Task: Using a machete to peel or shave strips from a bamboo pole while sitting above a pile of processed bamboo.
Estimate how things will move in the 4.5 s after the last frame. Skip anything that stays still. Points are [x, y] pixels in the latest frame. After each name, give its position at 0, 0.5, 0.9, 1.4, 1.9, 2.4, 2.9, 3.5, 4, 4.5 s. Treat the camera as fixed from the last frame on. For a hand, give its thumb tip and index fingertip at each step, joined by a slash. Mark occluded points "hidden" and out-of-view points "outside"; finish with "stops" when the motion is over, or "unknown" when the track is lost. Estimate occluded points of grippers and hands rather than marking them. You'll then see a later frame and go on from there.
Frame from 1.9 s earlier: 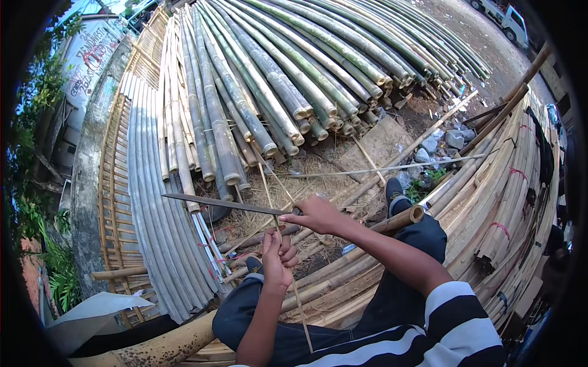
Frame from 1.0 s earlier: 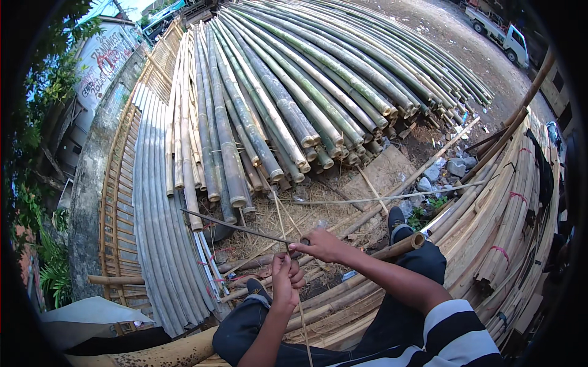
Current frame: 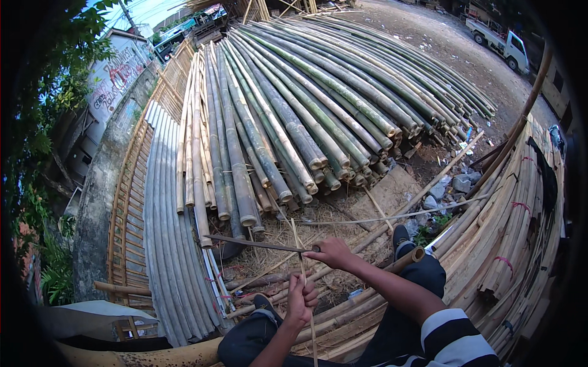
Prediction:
long dark machete: [270, 246] [270, 240] [355, 184] [389, 212] [353, 264] [305, 309] [305, 304] [338, 268] [356, 257] [321, 287]
thin bamboo strip: [307, 292] [300, 289] [319, 292] [301, 332] [325, 352] [332, 354] [327, 348] [323, 347] [346, 343] [332, 338]
left hand: [301, 276]/[307, 275] [294, 269]/[298, 270] [316, 278]/[323, 279] [295, 294]/[306, 297] [324, 328]/[326, 332] [332, 342]/[335, 345] [328, 333]/[330, 334] [322, 331]/[326, 334] [344, 339]/[348, 343] [329, 320]/[333, 324]
right hand: [304, 255]/[321, 253] [302, 256]/[321, 262] [356, 196]/[350, 220] [381, 249]/[391, 258] [363, 305]/[370, 308] [347, 317]/[351, 311] [351, 321]/[354, 314] [352, 304]/[360, 303] [358, 290]/[362, 294] [349, 310]/[355, 307]

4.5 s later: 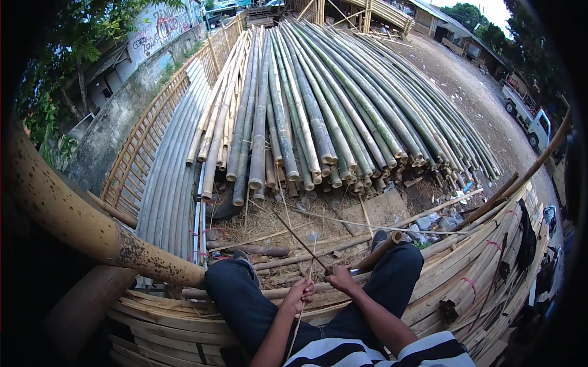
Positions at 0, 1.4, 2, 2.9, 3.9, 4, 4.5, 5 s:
long dark machete: [307, 249] [310, 247] [331, 234] [282, 266] [340, 243] [338, 242] [322, 250] [297, 260]
thin bamboo strip: [304, 297] [303, 294] [292, 294] [301, 299] [310, 286] [303, 285] [314, 283] [305, 288]
left hand: [307, 279]/[310, 283] [307, 279]/[309, 285] [293, 275]/[296, 282] [303, 283]/[305, 291] [308, 279]/[310, 287] [302, 276]/[304, 284] [313, 281]/[315, 287] [306, 276]/[308, 283]
right hand: [325, 277]/[331, 277] [324, 277]/[330, 278] [332, 266]/[336, 270] [311, 284]/[315, 279] [333, 270]/[335, 273] [331, 268]/[334, 270] [329, 279]/[333, 280] [318, 285]/[324, 283]

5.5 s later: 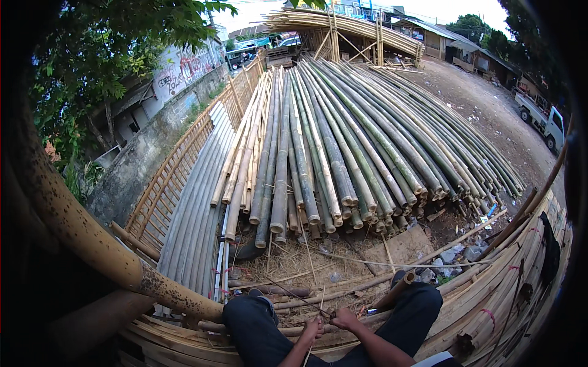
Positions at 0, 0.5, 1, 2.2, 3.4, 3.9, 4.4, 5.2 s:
long dark machete: [307, 303] [301, 298] [304, 298] [313, 286] [304, 283] [329, 274] [348, 269] [310, 281]
thin bamboo strip: [317, 328] [313, 327] [311, 325] [309, 322] [306, 329] [299, 334] [304, 333] [299, 339]
left hand: [319, 316]/[321, 321] [316, 316]/[317, 321] [313, 317]/[315, 322] [312, 314]/[312, 318] [310, 310]/[312, 317] [300, 313]/[302, 320] [307, 317]/[308, 325] [300, 335]/[303, 341]
right hand: [333, 319]/[338, 317] [329, 318]/[336, 314] [330, 316]/[335, 312] [330, 314]/[336, 315] [328, 312]/[332, 310] [335, 305]/[339, 309] [342, 299]/[343, 304] [333, 302]/[336, 302]

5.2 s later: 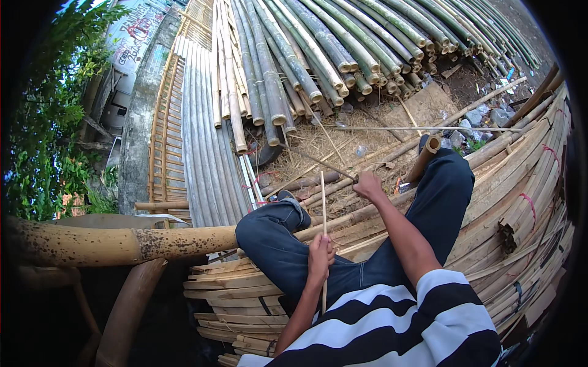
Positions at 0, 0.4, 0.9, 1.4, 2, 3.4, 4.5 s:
long dark machete: [327, 165] [344, 115] [279, 202] [319, 119] [319, 113] [286, 165] [360, 110]
thin bamboo strip: [325, 240] [297, 240] [320, 216] [307, 224] [307, 223] [323, 213] [332, 218]
left hand: [325, 234]/[329, 242] [293, 235]/[300, 246] [316, 199]/[323, 211] [301, 207]/[308, 219] [299, 205]/[307, 218] [319, 192]/[324, 204] [328, 209]/[333, 222]
right hand: [359, 184]/[362, 182] [351, 145]/[357, 149] [336, 187]/[338, 183] [353, 157]/[360, 158] [355, 150]/[361, 152] [344, 178]/[345, 174] [365, 139]/[371, 144]

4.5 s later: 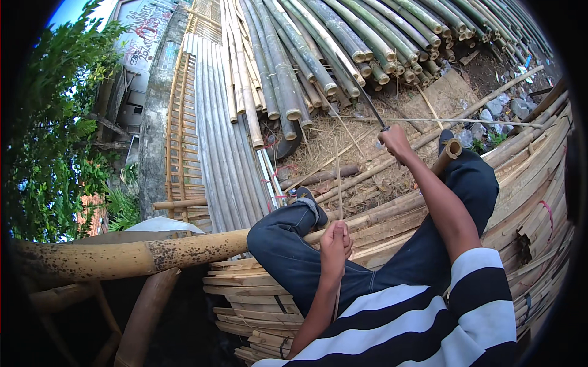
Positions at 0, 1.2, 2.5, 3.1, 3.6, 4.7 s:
long dark machete: [373, 108] [299, 199] [395, 117] [327, 134] [371, 107] [328, 115]
thin bamboo strip: [342, 229] [334, 226] [309, 236] [351, 238] [325, 244] [335, 210]
left hand: [338, 221]/[344, 233] [331, 212]/[338, 222] [310, 232]/[315, 241] [348, 228]/[353, 243] [320, 213]/[328, 211] [329, 163]/[335, 170]
right hand: [380, 140]/[386, 145] [348, 189]/[351, 182] [401, 146]/[404, 148] [364, 161]/[369, 158] [383, 143]/[388, 144] [354, 155]/[362, 155]

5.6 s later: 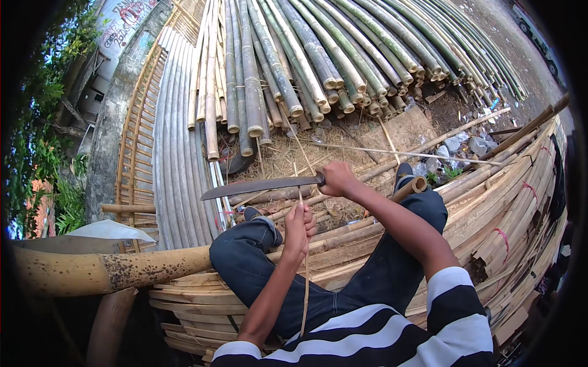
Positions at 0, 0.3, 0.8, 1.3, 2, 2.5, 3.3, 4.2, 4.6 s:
long dark machete: [274, 183] [360, 115] [267, 188] [271, 194] [277, 174] [345, 127] [308, 140] [289, 138] [272, 167]
thin bamboo strip: [306, 246] [303, 257] [304, 248] [303, 253] [306, 251] [315, 265] [315, 259] [314, 259] [303, 251]
left hand: [302, 203]/[307, 211] [300, 222]/[307, 229] [304, 198]/[309, 206] [300, 201]/[307, 204] [304, 206]/[304, 204] [320, 226]/[318, 224] [318, 218]/[320, 220] [316, 214]/[318, 214] [307, 208]/[307, 210]
right hand: [322, 182]/[326, 179] [358, 145]/[359, 150] [324, 199]/[325, 193] [324, 196]/[326, 191] [325, 190]/[327, 188] [346, 163]/[350, 165] [330, 181]/[337, 181] [325, 178]/[333, 177] [318, 199]/[327, 196]

